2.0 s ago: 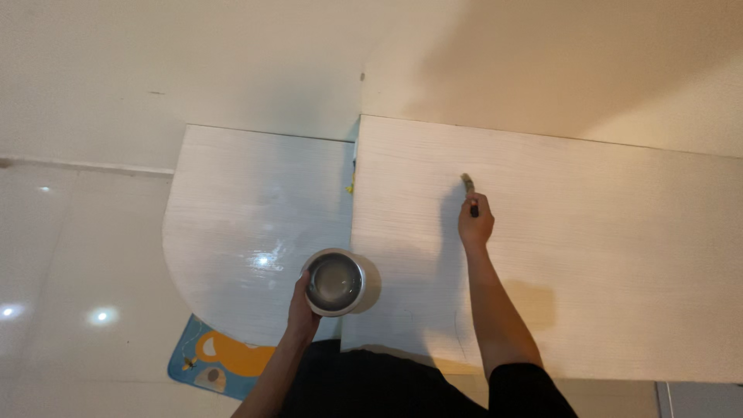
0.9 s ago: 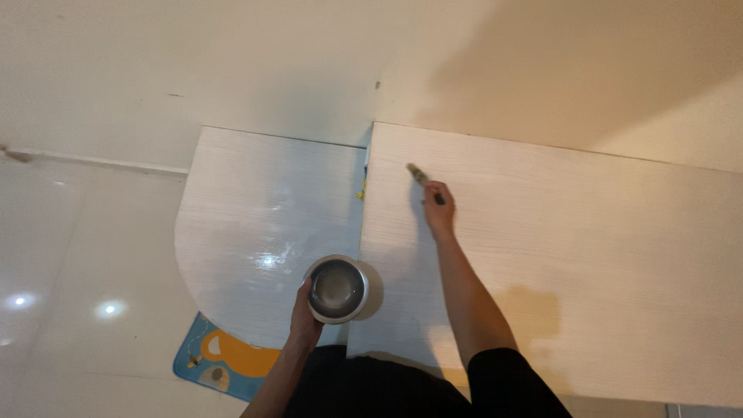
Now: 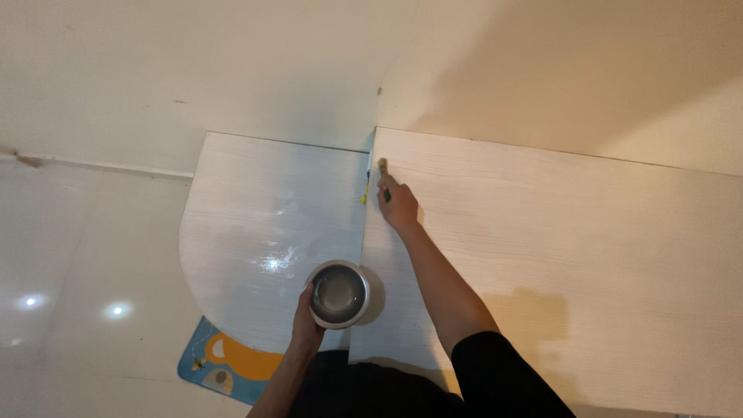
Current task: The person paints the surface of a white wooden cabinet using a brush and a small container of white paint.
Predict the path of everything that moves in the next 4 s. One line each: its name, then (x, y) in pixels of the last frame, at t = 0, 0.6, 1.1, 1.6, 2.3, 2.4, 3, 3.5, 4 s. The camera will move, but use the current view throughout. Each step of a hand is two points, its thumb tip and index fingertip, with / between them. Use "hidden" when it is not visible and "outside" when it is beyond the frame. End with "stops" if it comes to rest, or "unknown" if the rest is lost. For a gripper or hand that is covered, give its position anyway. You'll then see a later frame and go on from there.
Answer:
small paintbrush: (385, 179) (460, 182) (414, 182) (390, 177) (453, 184) (430, 179) (415, 168) (457, 176) (388, 168)
right hand: (381, 191)/(382, 186) (463, 183)/(460, 184) (408, 197)/(409, 188) (390, 176)/(388, 174) (445, 190)/(448, 186) (422, 192)/(425, 185) (417, 169)/(415, 168) (452, 183)/(453, 180) (385, 180)/(385, 175)

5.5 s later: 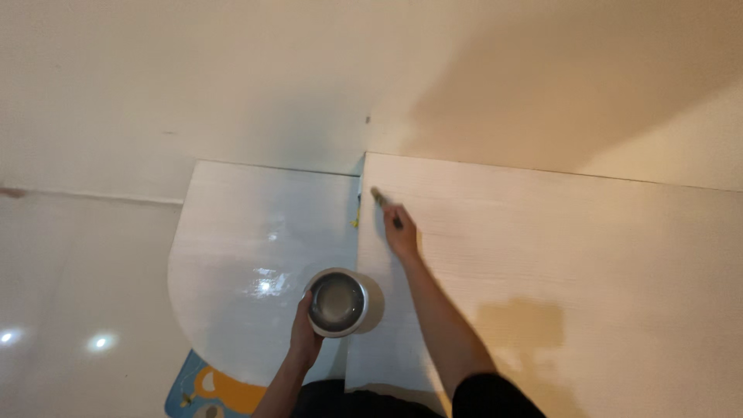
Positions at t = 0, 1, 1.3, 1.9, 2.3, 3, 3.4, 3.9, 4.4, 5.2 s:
small round metal container: (336, 302) (329, 264) (326, 270) (330, 278) (333, 294) (351, 319) (351, 321) (352, 324) (355, 327) (357, 331)
small paintbrush: (387, 207) (379, 252) (434, 258) (396, 275) (418, 303) (437, 318) (433, 336) (418, 343) (415, 345) (509, 347)
left hand: (306, 293)/(326, 285) (297, 261)/(320, 250) (292, 265)/(320, 254) (293, 276)/(323, 263) (297, 288)/(326, 277) (320, 310)/(347, 302) (319, 317)/(343, 308) (320, 324)/(346, 311) (323, 325)/(349, 313) (324, 329)/(350, 316)
right hand: (388, 211)/(389, 212) (380, 252)/(379, 250) (434, 261)/(432, 258) (396, 279)/(398, 274) (427, 304)/(425, 299) (445, 320)/(448, 319) (436, 337)/(444, 341) (419, 341)/(418, 337) (412, 348)/(413, 342) (505, 347)/(507, 341)

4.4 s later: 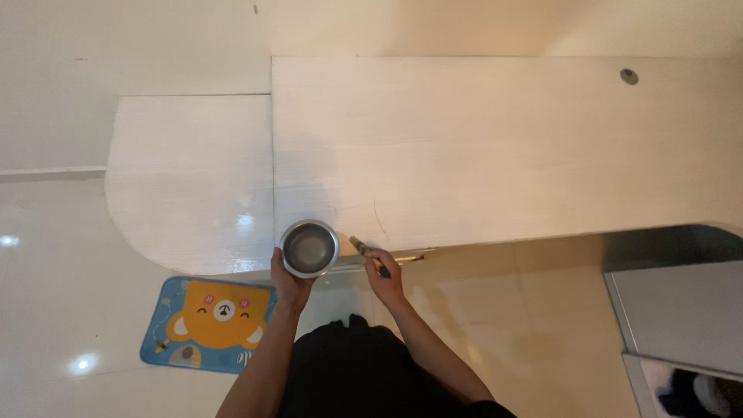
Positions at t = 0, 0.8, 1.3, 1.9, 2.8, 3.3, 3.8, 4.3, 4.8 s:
small round metal container: (309, 248) (311, 251) (311, 254) (308, 250) (329, 248) (349, 248) (353, 244) (358, 229) (348, 221)
small paintbrush: (370, 257) (458, 245) (377, 259) (459, 241) (383, 200) (364, 217) (392, 201) (411, 175) (397, 182)
left hand: (275, 250)/(301, 237) (276, 253)/(302, 238) (276, 256)/(303, 242) (272, 250)/(303, 239) (295, 245)/(321, 237) (313, 241)/(339, 233) (320, 236)/(339, 229) (325, 220)/(341, 213) (315, 213)/(332, 205)
right hand: (368, 260)/(368, 254) (454, 245)/(455, 240) (372, 264)/(372, 258) (457, 242)/(456, 238) (388, 196)/(388, 189) (363, 215)/(360, 205) (391, 188)/(398, 194) (407, 158)/(417, 171) (402, 172)/(404, 172)

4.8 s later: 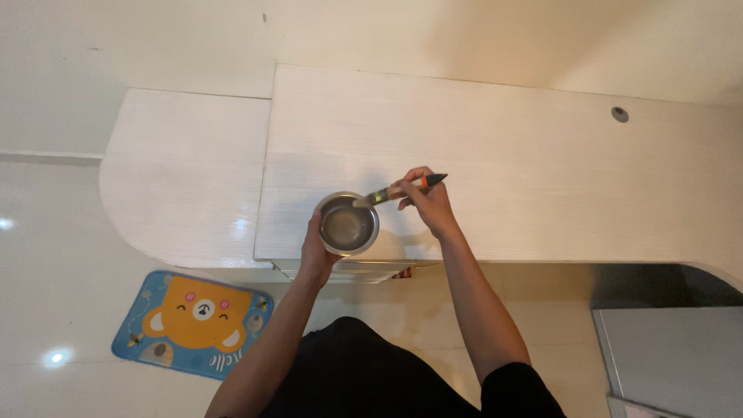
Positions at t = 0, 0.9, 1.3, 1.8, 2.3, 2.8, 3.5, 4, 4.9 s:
small round metal container: (347, 224) (301, 241) (298, 249) (305, 250) (304, 253) (306, 251) (308, 253) (311, 253) (302, 248)
small paintbrush: (399, 189) (380, 245) (449, 244) (363, 251) (423, 253) (390, 254) (445, 257) (377, 260) (424, 262)
left hand: (315, 213)/(332, 207) (267, 238)/(293, 228) (262, 247)/(290, 236) (270, 248)/(297, 237) (269, 249)/(295, 240) (272, 247)/(296, 237) (274, 248)/(302, 240) (277, 249)/(303, 240) (268, 245)/(295, 234)
right hand: (405, 180)/(407, 180) (383, 245)/(381, 243) (446, 246)/(450, 241) (359, 258)/(360, 249) (424, 250)/(423, 251) (385, 261)/(389, 244) (444, 257)/(444, 254) (374, 266)/(376, 259) (419, 269)/(425, 257)

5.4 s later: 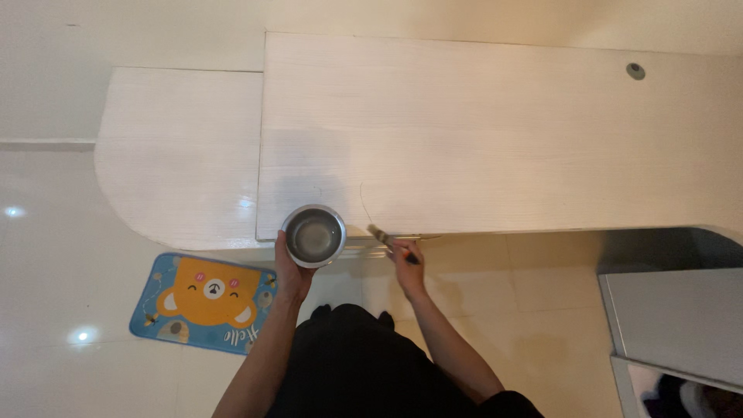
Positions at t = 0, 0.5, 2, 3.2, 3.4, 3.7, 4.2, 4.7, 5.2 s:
small paintbrush: (392, 244) (453, 240) (384, 228) (377, 233) (368, 228) (426, 228) (427, 230) (380, 227) (455, 217)
right hand: (395, 244)/(393, 243) (449, 242)/(451, 238) (381, 234)/(382, 224) (376, 240)/(376, 234) (368, 232)/(365, 228) (429, 228)/(427, 230) (421, 235)/(426, 227) (383, 229)/(378, 227) (451, 222)/(453, 218)

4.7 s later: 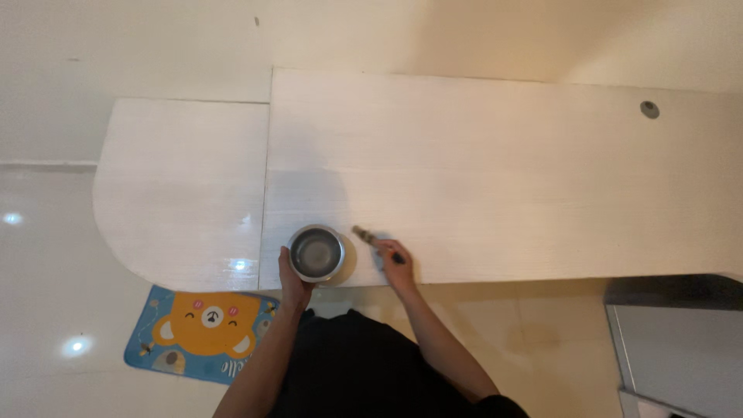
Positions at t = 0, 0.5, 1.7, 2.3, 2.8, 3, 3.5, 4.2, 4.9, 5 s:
small paintbrush: (378, 244) (453, 235) (457, 229) (358, 227) (449, 222) (446, 224) (356, 217) (458, 215) (369, 222) (393, 223)
right hand: (381, 246)/(377, 243) (449, 239)/(451, 235) (452, 233)/(454, 229) (357, 232)/(357, 227) (451, 223)/(449, 221) (441, 227)/(442, 223) (357, 220)/(354, 217) (456, 219)/(457, 218) (372, 223)/(369, 221) (397, 224)/(395, 223)

